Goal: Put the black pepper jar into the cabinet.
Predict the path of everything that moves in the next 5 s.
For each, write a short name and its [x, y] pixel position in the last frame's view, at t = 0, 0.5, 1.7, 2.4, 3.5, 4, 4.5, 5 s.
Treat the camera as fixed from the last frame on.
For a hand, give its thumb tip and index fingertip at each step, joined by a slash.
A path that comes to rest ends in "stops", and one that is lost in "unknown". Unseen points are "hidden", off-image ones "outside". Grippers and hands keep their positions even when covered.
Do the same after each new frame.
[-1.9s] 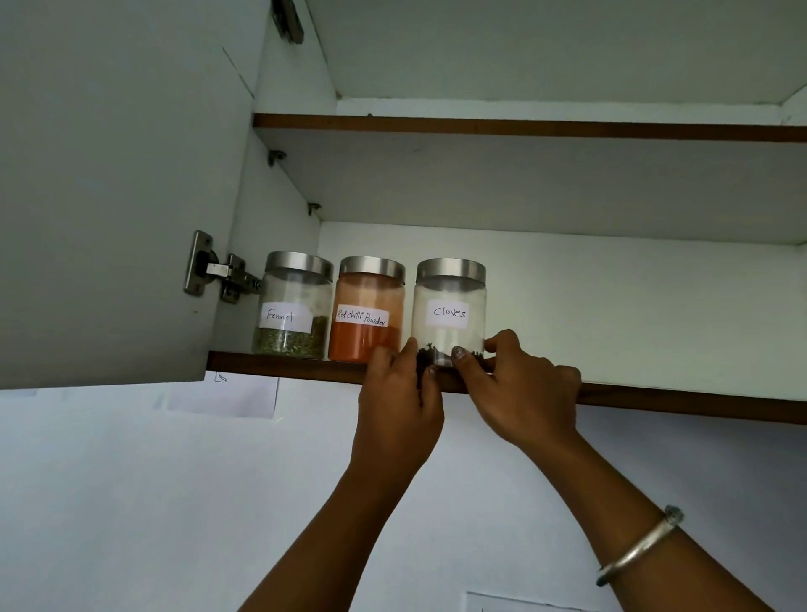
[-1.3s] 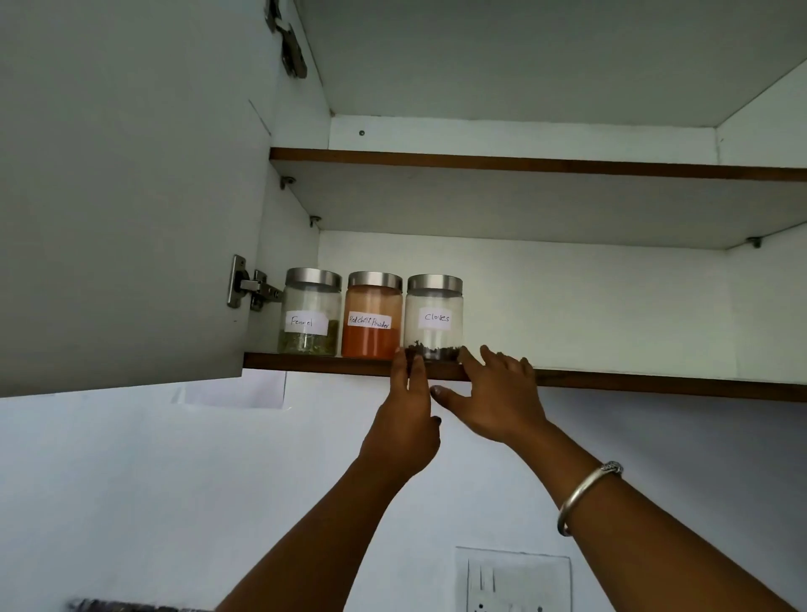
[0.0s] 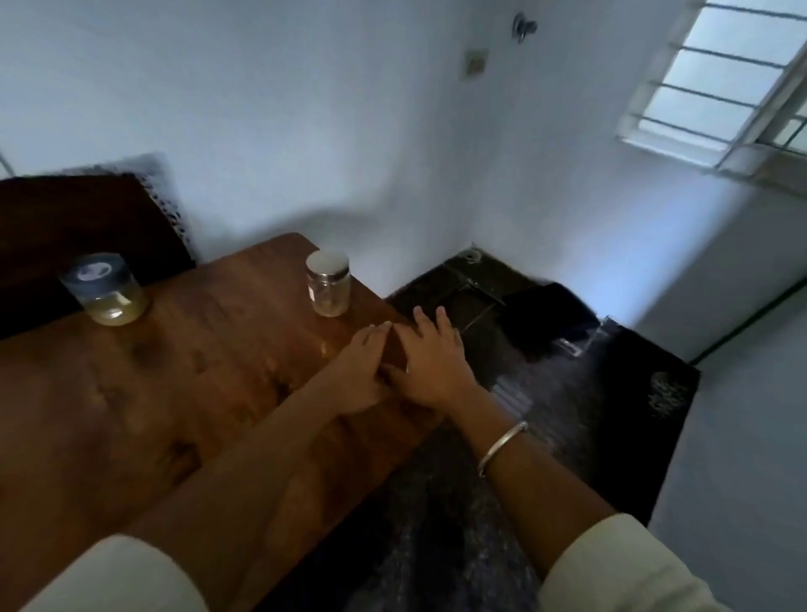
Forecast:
black pepper jar with steel lid: [373, 379] [426, 361] hidden hidden hidden hidden hidden hidden
left hand: [390, 385]/[386, 320] [417, 398]/[396, 333] outside outside outside unknown
right hand: [380, 361]/[394, 319] [405, 370]/[420, 321] outside outside outside outside unknown

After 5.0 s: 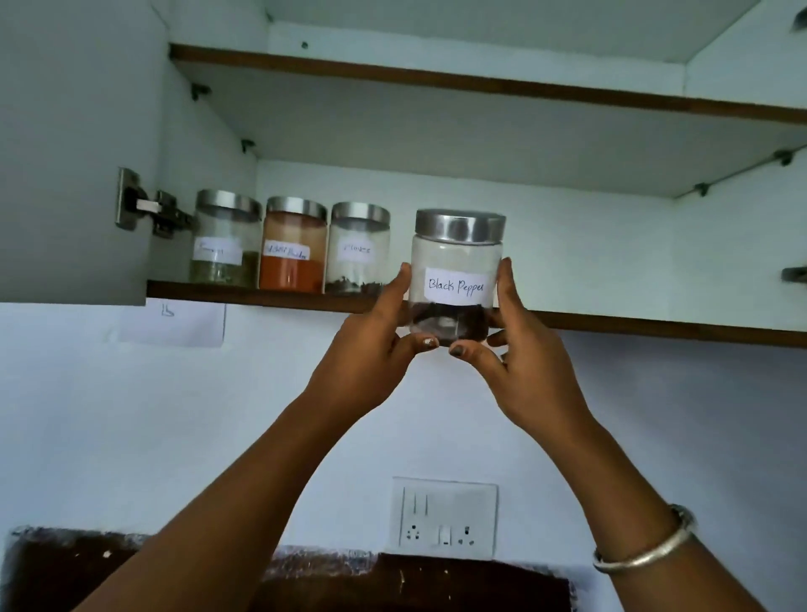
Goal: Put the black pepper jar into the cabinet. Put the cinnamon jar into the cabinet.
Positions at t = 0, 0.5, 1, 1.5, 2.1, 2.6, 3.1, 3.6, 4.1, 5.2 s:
black pepper jar with steel lid: [455, 276] [438, 253] [424, 259] [421, 253] stops
left hand: [435, 329]/[414, 254] [418, 292]/[408, 256] [413, 303]/[404, 280] [411, 355]/[412, 290] outside/[537, 519] unknown
right hand: [447, 339]/[506, 251] [433, 298]/[470, 252] [426, 311]/[451, 305] [406, 353]/[441, 282] outside/[545, 519] outside outside outside outside outside

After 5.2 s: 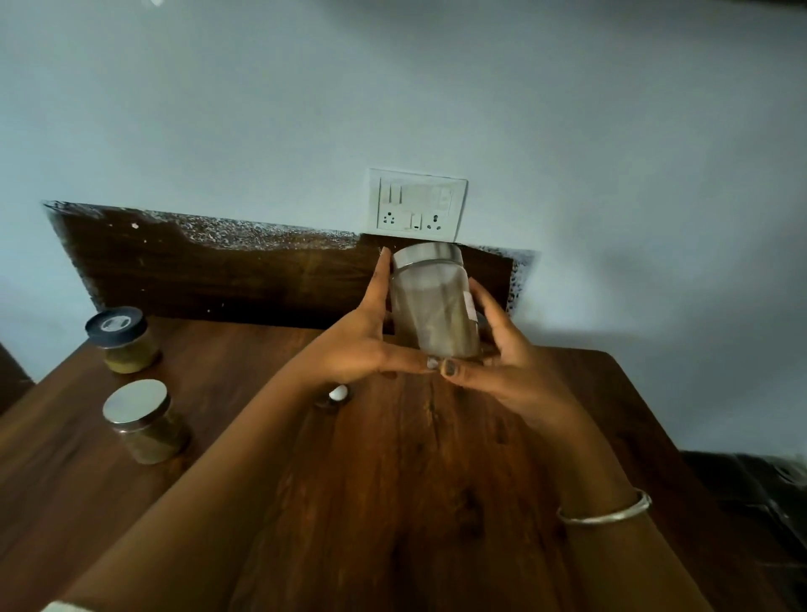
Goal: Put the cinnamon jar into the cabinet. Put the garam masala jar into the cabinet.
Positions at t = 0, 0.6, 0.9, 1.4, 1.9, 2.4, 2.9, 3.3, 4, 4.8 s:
cinnamon jar with steel lid: [435, 303] [444, 310] [436, 305] [426, 240] outside outside outside outside outside hidden
left hand: [436, 362]/[386, 245] [446, 375]/[409, 246] [426, 376]/[399, 249] [401, 316]/[390, 202] [431, 57]/outside outside outside outside [457, 100]/[438, 12] [478, 348]/[462, 315]
right hand: [437, 368]/[464, 278] [443, 357]/[475, 273] [448, 367]/[470, 275] [430, 303]/[479, 202] [464, 45]/outside outside outside outside [439, 109]/[479, 4] [471, 358]/[488, 326]

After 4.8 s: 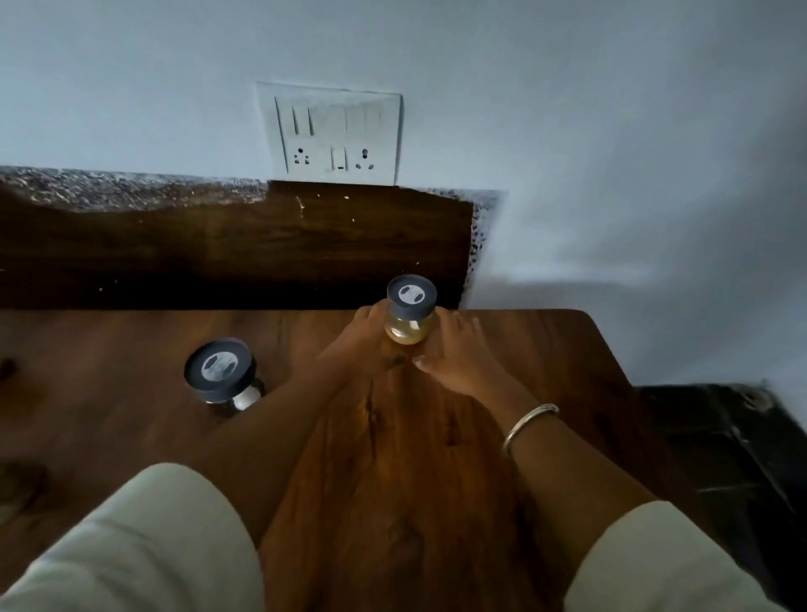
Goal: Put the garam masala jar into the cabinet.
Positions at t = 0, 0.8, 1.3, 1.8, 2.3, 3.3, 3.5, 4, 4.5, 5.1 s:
garam masala jar with grey lid: [410, 310] [417, 313] [407, 310] [257, 355] [91, 371] [184, 309] [199, 301] [209, 285] [219, 247] hidden
left hand: [413, 345]/[395, 296] [428, 339]/[388, 287] [423, 352]/[363, 270] [259, 378]/[220, 277] [89, 388]/[106, 309] [159, 367]/[111, 225] [200, 397]/[134, 224] [172, 407]/[78, 208] [223, 351]/[76, 107] unknown
right hand: [409, 352]/[433, 304] [406, 328]/[435, 293] [382, 323]/[437, 289] [259, 357]/[290, 301] [133, 368]/[184, 276] [166, 420]/[279, 240] [174, 415]/[279, 244] [229, 391]/[326, 228] [269, 345]/[319, 152] unknown

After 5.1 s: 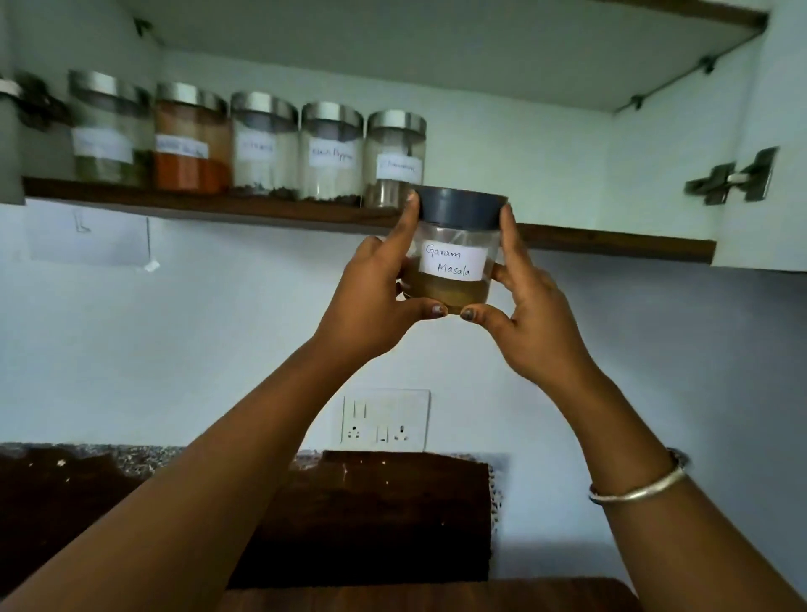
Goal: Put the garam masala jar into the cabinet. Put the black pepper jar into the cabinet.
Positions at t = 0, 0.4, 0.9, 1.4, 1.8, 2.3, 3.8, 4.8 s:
garam masala jar with grey lid: [453, 250] [480, 168] [469, 171] [459, 176] stops
black pepper jar with grey lid: outside outside outside outside outside outside outside [313, 589]
left hand: [443, 305]/[409, 186] [461, 209]/[423, 112] [463, 222]/[447, 187] [451, 225]/[433, 181] [444, 251]/[438, 182] [349, 465]/[346, 398] outside/[234, 595] outside/[272, 540]
right hand: [456, 304]/[511, 204] [482, 216]/[531, 124] [476, 208]/[496, 183] [463, 221]/[489, 183] [448, 246]/[486, 195] [348, 459]/[367, 392] outside/[326, 565] [334, 577]/[354, 528]

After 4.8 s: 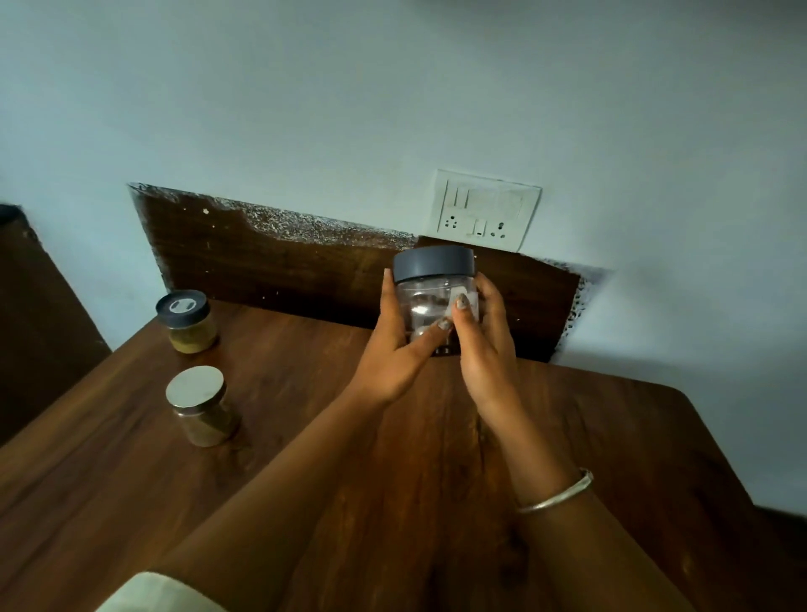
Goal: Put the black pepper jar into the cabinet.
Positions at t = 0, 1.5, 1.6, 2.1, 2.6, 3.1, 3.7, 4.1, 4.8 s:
black pepper jar with grey lid: [436, 300] [475, 286] [484, 281] [597, 216] outside outside outside outside outside
left hand: [446, 322]/[395, 266] [468, 327]/[409, 241] [476, 324]/[414, 236] [554, 277]/[530, 182] outside outside outside outside [613, 78]/outside
right hand: [453, 298]/[469, 271] [466, 338]/[523, 247] [476, 334]/[533, 250] [564, 284]/[646, 189] outside outside outside outside [592, 55]/outside

